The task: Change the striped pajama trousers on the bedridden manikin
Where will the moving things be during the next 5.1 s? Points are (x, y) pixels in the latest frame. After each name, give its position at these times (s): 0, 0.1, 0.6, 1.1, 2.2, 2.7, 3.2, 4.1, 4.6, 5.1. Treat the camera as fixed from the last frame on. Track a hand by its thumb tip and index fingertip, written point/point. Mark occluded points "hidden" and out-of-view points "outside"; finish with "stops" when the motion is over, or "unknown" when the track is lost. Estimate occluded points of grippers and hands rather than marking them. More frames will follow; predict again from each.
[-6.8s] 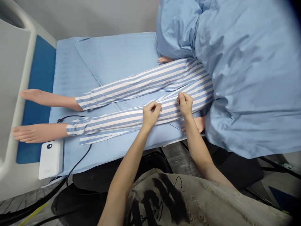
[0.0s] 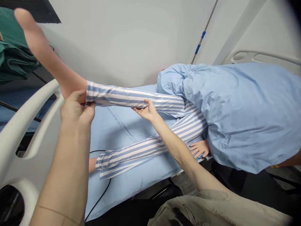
manikin's right leg: (136, 99) (138, 99) (145, 119) (143, 121) (143, 108) (144, 121) (145, 123) stops
blue and white striped pajama trousers: (162, 122) (164, 123) (168, 128) (166, 129) (169, 128) (168, 128) (167, 129) (162, 132) stops
right hand: (144, 100)/(139, 101) (144, 101)/(140, 101) (136, 125)/(135, 124) unknown

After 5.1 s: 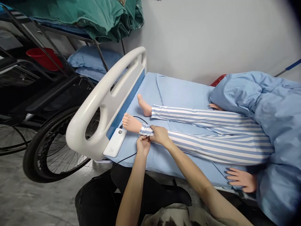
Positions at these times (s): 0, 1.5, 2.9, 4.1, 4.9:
manikin's left leg: (186, 143) (257, 125) (223, 130) (188, 140) (217, 123)
blue and white striped pajama trousers: (209, 133) (248, 130) (233, 137) (219, 138) (236, 134)
left hand: (147, 137)/(145, 135) (242, 102)/(260, 112) (174, 128)/(174, 112) (144, 138)/(146, 134) (167, 131)/(173, 116)
right hand: (151, 137)/(150, 129) (276, 155)/(254, 134) (225, 146)/(218, 140) (179, 147)/(181, 147) (236, 149)/(221, 136)

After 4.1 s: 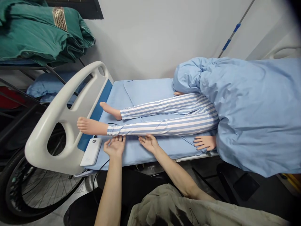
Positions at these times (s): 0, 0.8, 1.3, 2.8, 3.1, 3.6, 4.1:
manikin's right leg: (158, 107) (158, 107) (158, 107) (158, 107) (158, 107) (158, 107) (150, 105)
manikin's left leg: (153, 128) (155, 106) (155, 131) (159, 130) stops
blue and white striped pajama trousers: (174, 117) (174, 110) (176, 118) (170, 118) (170, 118) (170, 118) (171, 115)
left hand: (110, 139)/(113, 135) (101, 123)/(108, 111) (117, 142)/(120, 138) (122, 145)/(120, 141) (123, 145)/(121, 142) (124, 150)/(121, 148) (125, 116)/(126, 110)
right hand: (145, 136)/(148, 135) (160, 119)/(153, 114) (146, 138)/(148, 138) (144, 138)/(144, 138) (143, 142)/(143, 142) (159, 113)/(158, 105) (165, 110)/(160, 101)

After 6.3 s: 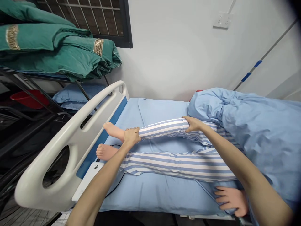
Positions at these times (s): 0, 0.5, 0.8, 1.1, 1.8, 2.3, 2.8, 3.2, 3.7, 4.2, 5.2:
manikin's right leg: (172, 127) (168, 137) (170, 129) (177, 122) (181, 119) (170, 129) (168, 134) (170, 130) (180, 121) (180, 122) (169, 135)
right hand: (186, 131)/(181, 119) (181, 141)/(176, 128) (185, 133)/(182, 120) (194, 126)/(191, 112) (197, 121)/(195, 108) (183, 133)/(180, 122) (179, 139)/(175, 127) (181, 133)/(181, 121) (192, 122)/(197, 107) (192, 122)/(196, 108) (178, 138)/(175, 128)

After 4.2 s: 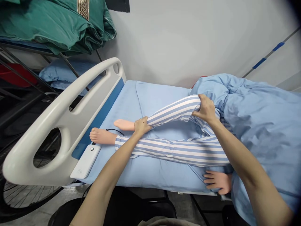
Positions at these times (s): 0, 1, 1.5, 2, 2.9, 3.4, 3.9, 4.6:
manikin's right leg: (179, 109) (166, 122) (165, 120) (163, 122) (166, 123) stops
left hand: (150, 126)/(148, 121) (134, 129)/(134, 122) (131, 130)/(132, 124) (126, 125)/(130, 119) (117, 167)/(117, 160) (122, 174)/(126, 169) (124, 156)/(121, 150) (113, 163)/(114, 164)
right hand: (192, 110)/(198, 95) (175, 125)/(173, 115) (175, 123)/(175, 112) (174, 125)/(172, 115) (150, 139)/(152, 133) (141, 153)/(143, 140) stops

